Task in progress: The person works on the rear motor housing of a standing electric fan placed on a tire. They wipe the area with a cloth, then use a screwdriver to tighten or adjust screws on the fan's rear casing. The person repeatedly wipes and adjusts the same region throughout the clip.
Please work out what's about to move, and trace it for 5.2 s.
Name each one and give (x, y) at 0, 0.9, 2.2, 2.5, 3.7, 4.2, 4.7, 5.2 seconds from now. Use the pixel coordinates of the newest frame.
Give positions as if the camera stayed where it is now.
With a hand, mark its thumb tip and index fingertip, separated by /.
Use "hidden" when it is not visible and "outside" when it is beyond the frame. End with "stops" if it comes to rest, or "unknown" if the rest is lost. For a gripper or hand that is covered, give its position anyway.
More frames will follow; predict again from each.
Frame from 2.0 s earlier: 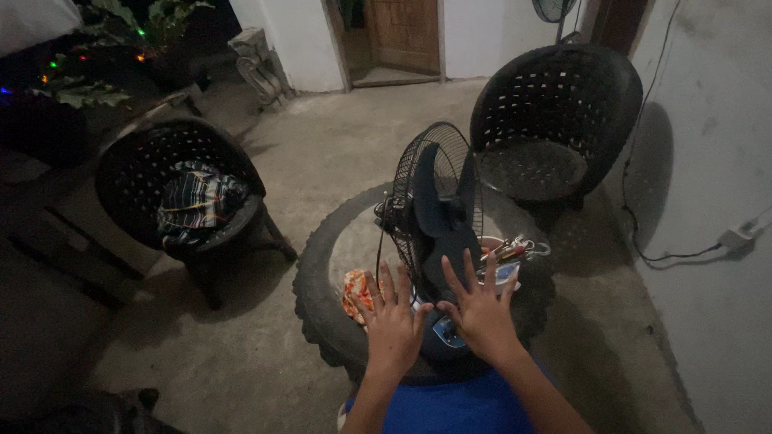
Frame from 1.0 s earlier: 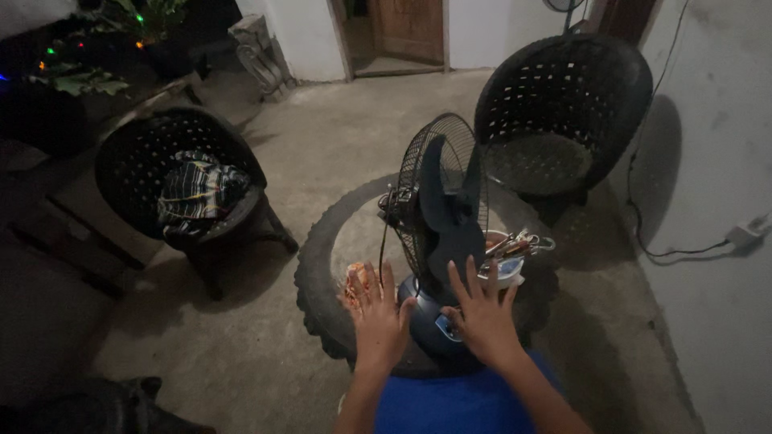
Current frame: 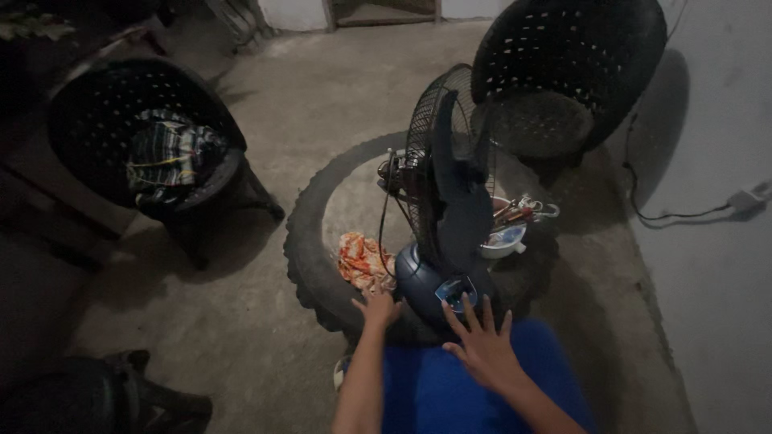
orange and white patterned cloth: (364, 262) (439, 342) (420, 339) (423, 332) (475, 260) (492, 287) (382, 256) (423, 200)
left hand: (401, 303)/(384, 287) (419, 334)/(406, 304) (405, 324)/(414, 324) (406, 315)/(402, 315) (484, 269)/(482, 268) (507, 295)/(502, 291) (377, 257)/(371, 228) (424, 214)/(415, 187)
right hand: (443, 346)/(445, 304) (450, 310)/(441, 298) (434, 313)/(424, 316) (432, 329)/(425, 325) (511, 307)/(507, 300) (530, 303)/(527, 293) (477, 264)/(477, 243) (436, 250)/(442, 215)

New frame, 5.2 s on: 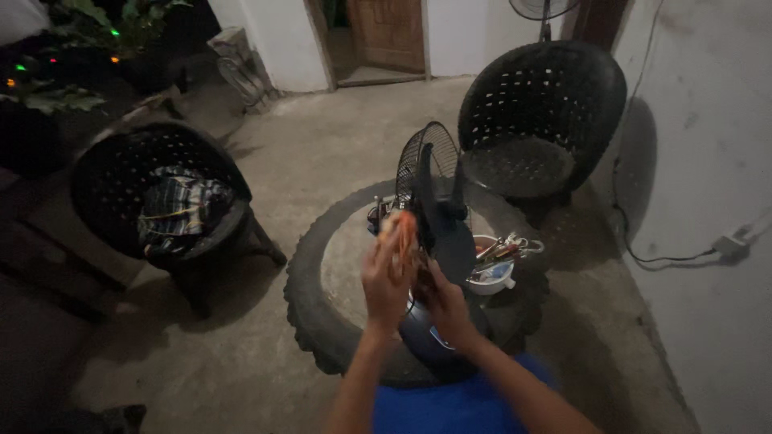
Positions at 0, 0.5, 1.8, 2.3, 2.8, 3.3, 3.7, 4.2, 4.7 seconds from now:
orange and white patterned cloth: (402, 239) (360, 262) (388, 307) (404, 302) (393, 310) (412, 330) (422, 320) (422, 317) (415, 314)
dark blue electric fan: (428, 227) (422, 243) (404, 243) (397, 240) stops
left hand: (408, 252)/(399, 229) (363, 266)/(349, 251) (384, 306)/(369, 269) (403, 304)/(383, 271) (395, 308)/(376, 277) (392, 324)/(399, 312) (384, 265)/(377, 262) (383, 261)/(374, 265) (384, 261)/(380, 261)
right hand: (425, 286)/(427, 253) (455, 298)/(440, 275) (500, 204)/(495, 225) (476, 167)/(469, 173) (472, 199)/(487, 174) (404, 331)/(402, 302) (424, 291)/(397, 255) (419, 289)/(394, 258) (418, 291)/(395, 257)

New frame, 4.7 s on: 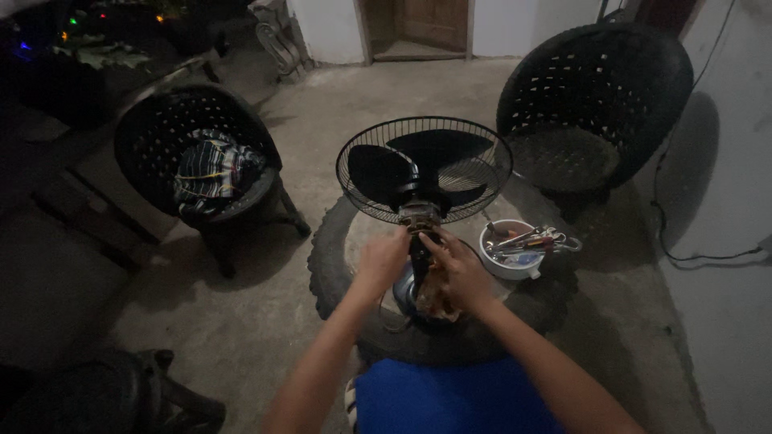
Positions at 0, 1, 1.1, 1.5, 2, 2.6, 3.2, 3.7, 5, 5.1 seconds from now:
orange and white patterned cloth: (435, 295) (435, 298) (435, 297) (434, 297) (433, 293) (436, 300) (450, 327) (443, 319) (446, 327) (446, 328)
left hand: (409, 239)/(404, 238) (398, 236)/(417, 247) (400, 236)/(419, 246) (398, 238)/(421, 248) (407, 239)/(398, 243) (405, 239)/(401, 240) (409, 253)/(406, 246) (417, 256)/(422, 246) (411, 260)/(417, 251) (409, 261)/(417, 252)
right hand: (440, 272)/(421, 235) (433, 271)/(422, 237) (433, 272)/(422, 237) (433, 272)/(422, 236) (433, 270)/(421, 237) (435, 272)/(421, 233) (445, 287)/(439, 248) (435, 282)/(434, 238) (434, 289)/(435, 237) (434, 290)/(435, 239)

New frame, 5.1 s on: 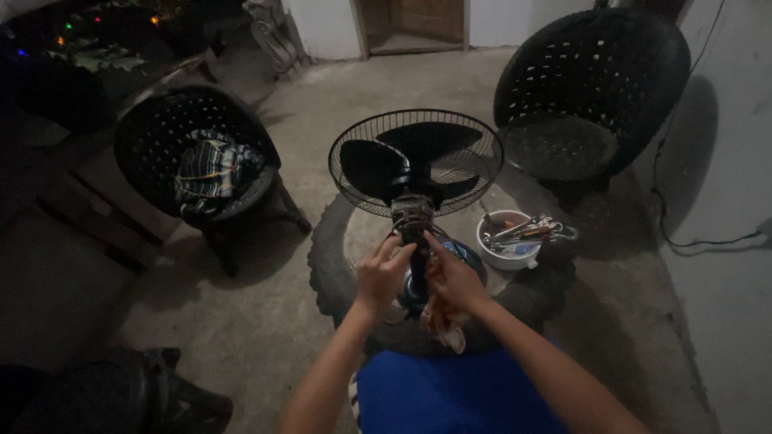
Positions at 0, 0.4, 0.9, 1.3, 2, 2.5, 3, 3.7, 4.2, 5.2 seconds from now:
orange and white patterned cloth: (442, 318) (439, 320) (444, 330) (429, 328) stops
red-handled screwdriver: hidden hidden hidden (528, 235) (530, 216) (449, 183) (460, 187) (461, 185) (463, 182) (445, 189)
left hand: (403, 253)/(411, 244) (414, 261)/(418, 250) (442, 329)/(459, 305) (463, 322)/(467, 308) (388, 256)/(381, 247) (398, 239)/(398, 221) stops
right hand: (430, 281)/(429, 231) (428, 279)/(437, 233) (490, 290)/(476, 296) (529, 245)/(524, 239) (550, 216)/(551, 205) (433, 192)/(444, 183) (444, 187)/(452, 184) (445, 187)/(454, 184) (447, 183)/(455, 182) (431, 196)/(442, 189)

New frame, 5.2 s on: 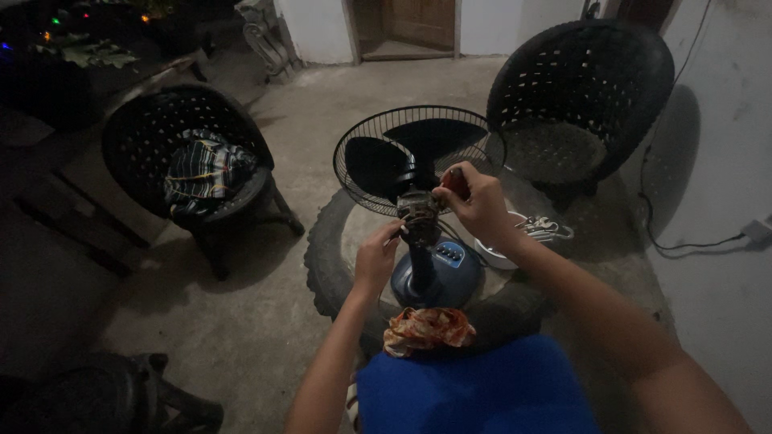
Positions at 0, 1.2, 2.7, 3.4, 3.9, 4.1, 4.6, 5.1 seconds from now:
red-handled screwdriver: (450, 184) (402, 189) (389, 202) (397, 206) (397, 207) (393, 209) (396, 214) (392, 224)
left hand: (399, 238)/(403, 219) (402, 200)/(407, 172) (402, 199)/(389, 202) (395, 213)/(397, 202) (403, 202)/(395, 200) (392, 202)/(376, 207) (384, 213)/(381, 205) (375, 239)/(374, 229)
right hand: (436, 191)/(446, 184) (404, 211)/(398, 187) (388, 224)/(397, 212) (408, 222)/(393, 217) (448, 219)/(452, 208) (435, 231)/(437, 216) (419, 244)/(429, 220) (426, 246)/(431, 222)

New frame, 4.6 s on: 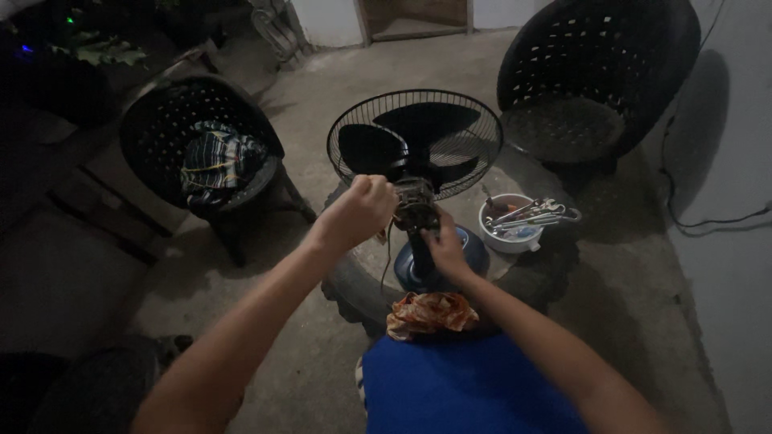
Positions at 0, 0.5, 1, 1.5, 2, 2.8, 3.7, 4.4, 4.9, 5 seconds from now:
dark blue electric fan: (415, 193) (417, 193) (414, 196) (415, 194) (404, 192) (401, 192) (401, 190) (397, 191) (404, 194) (404, 196)
red-handled screwdriver: (393, 200) (391, 210) (395, 210) (385, 205) (400, 220) (466, 188) (467, 190) (398, 193) hidden hidden
left hand: (381, 200)/(378, 191) (373, 226)/(372, 215) (381, 222)/(380, 207) (381, 227)/(361, 224) (404, 229)/(397, 221) (416, 229)/(401, 204) (416, 227)/(401, 203) (427, 233)/(400, 201) stops
right hand: (423, 229)/(434, 205) (430, 232)/(435, 207) (429, 231)/(434, 207) (431, 231)/(434, 209) (418, 226)/(407, 218) (481, 209)/(459, 186) (478, 201)/(457, 185) (423, 213)/(426, 198) (416, 219)/(429, 206) (421, 222)/(432, 208)

